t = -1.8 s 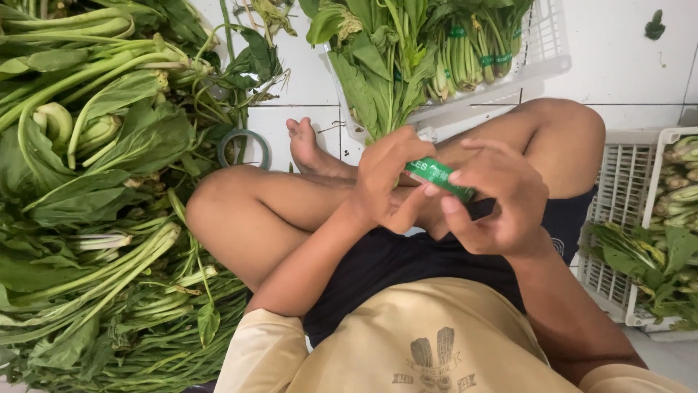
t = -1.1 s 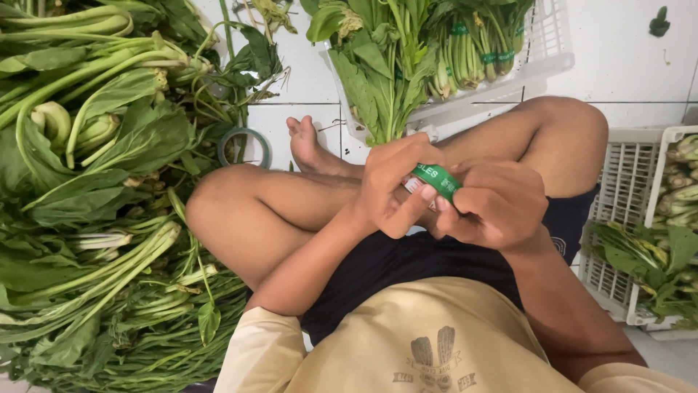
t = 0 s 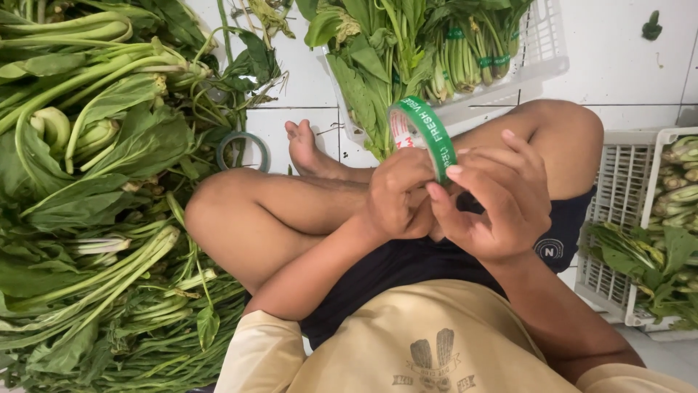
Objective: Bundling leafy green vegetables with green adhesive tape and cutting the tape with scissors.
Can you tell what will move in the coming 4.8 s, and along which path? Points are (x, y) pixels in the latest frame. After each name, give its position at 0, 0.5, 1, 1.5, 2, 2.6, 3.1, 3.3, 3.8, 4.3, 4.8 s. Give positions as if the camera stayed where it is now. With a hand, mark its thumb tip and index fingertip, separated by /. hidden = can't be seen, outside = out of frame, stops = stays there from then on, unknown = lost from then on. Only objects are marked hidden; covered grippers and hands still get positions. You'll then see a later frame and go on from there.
green printed tape roll: (423, 142) (424, 143) (428, 159) (427, 159) (412, 190) (418, 198) (420, 201) (413, 199) (430, 200) stops
left hand: (439, 181)/(436, 178) (442, 185)/(443, 185) (438, 206)/(447, 206) (437, 203)/(436, 187) (400, 166)/(406, 180) (426, 168)/(419, 190) (423, 157)/(421, 194) (395, 146)/(424, 191) (414, 155)/(435, 176) (401, 157)/(421, 180) (396, 176)/(415, 179)
right hand: (436, 174)/(454, 168) (438, 176)/(454, 185) (425, 195)/(465, 188) (426, 195)/(451, 159) (425, 197)/(441, 177) (418, 203)/(433, 207) (424, 199)/(431, 208) (419, 203)/(438, 228) (432, 205)/(445, 208) (440, 217)/(478, 220) (456, 219)/(442, 217)

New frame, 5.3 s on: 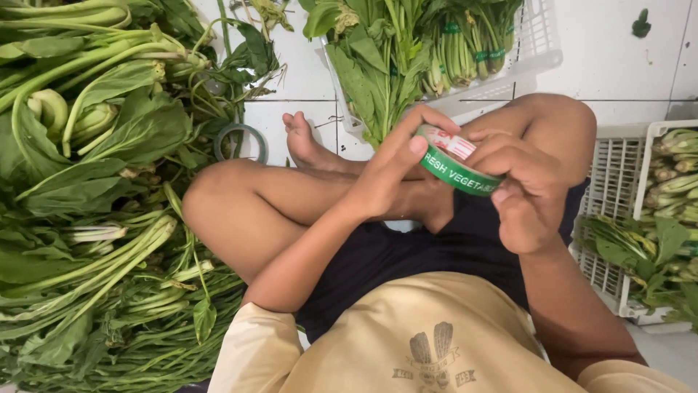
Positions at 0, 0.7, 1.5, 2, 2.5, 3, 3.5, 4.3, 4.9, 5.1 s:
green printed tape roll: (456, 162) (455, 159) (471, 124) (469, 125) (472, 120) (458, 140) (449, 147) (449, 177) (452, 196) (452, 195)
left hand: (423, 140)/(453, 130) (454, 174)/(441, 121) (440, 126)/(442, 77) (439, 134)/(427, 99) (453, 155)/(437, 112) (470, 186)/(450, 93) (472, 191)/(435, 97) (469, 205)/(429, 146) (462, 209)/(435, 163) (448, 198)/(436, 164)
right hand: (496, 205)/(474, 185) (481, 189)/(463, 192) (509, 153)/(502, 94) (500, 166)/(506, 114) (499, 165)/(497, 94) (476, 151)/(450, 107) (494, 173)/(506, 140) (479, 203)/(489, 178) (454, 208)/(485, 202) (451, 204)/(477, 208)

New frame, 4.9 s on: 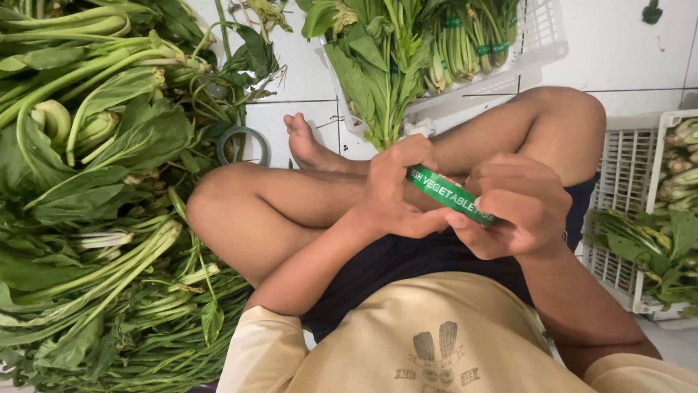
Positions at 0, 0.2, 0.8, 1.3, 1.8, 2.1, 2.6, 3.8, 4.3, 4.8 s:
green printed tape roll: (449, 195) (449, 194) (452, 186) (449, 184) (449, 190) (452, 192) (452, 214) (432, 174) (424, 177) (406, 170)
left hand: (460, 207)/(431, 162) (445, 197)/(433, 163) (451, 196)/(433, 161) (452, 194)/(433, 164) (448, 201)/(433, 167) (451, 196)/(432, 173) (454, 217)/(435, 187) (414, 156)/(417, 143) (425, 158)/(424, 139) (416, 148)/(412, 140)
right hand: (452, 207)/(483, 200) (447, 204)/(474, 207) (453, 189)/(470, 195) (453, 188)/(466, 196) (452, 201)/(464, 194) (462, 206)/(481, 202) (465, 227)/(476, 221) (443, 179)/(486, 206) (455, 168)/(464, 158) (451, 159)/(451, 155)

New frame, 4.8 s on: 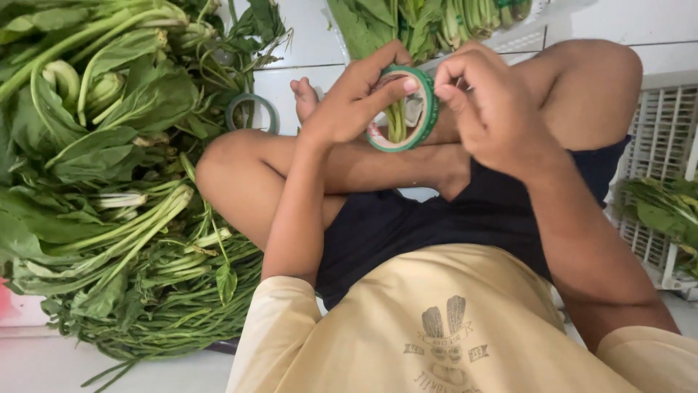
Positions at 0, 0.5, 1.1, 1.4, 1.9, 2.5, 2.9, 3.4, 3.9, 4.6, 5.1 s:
green printed tape roll: (399, 109) (400, 102) (399, 117) (363, 125) (349, 124) (351, 121) (353, 123) (350, 121) (354, 123) stops
bunch of leafy greens: (382, 24) (382, 24) (382, 24) (382, 24) (382, 24) (382, 24) (382, 24) (380, 57) (380, 55) (379, 52) (373, 47)
left hand: (409, 86)/(406, 79) (397, 79)/(394, 95) (397, 145)/(397, 136) (378, 128)/(371, 123) (371, 124)/(353, 124) (376, 120)/(348, 117) (377, 124)/(349, 115) (375, 123)/(344, 116) (371, 123)/(346, 119) (376, 123)/(355, 114) (377, 118)/(353, 119)
right hand: (445, 94)/(443, 88) (448, 108)/(477, 90) (425, 108)/(449, 84) (420, 105)/(424, 91) (405, 109)/(404, 103) (400, 110)/(397, 103) (397, 113)/(398, 97) (399, 128)/(392, 105) (381, 127)/(383, 119) (393, 123)/(383, 107) (406, 113)/(391, 101)

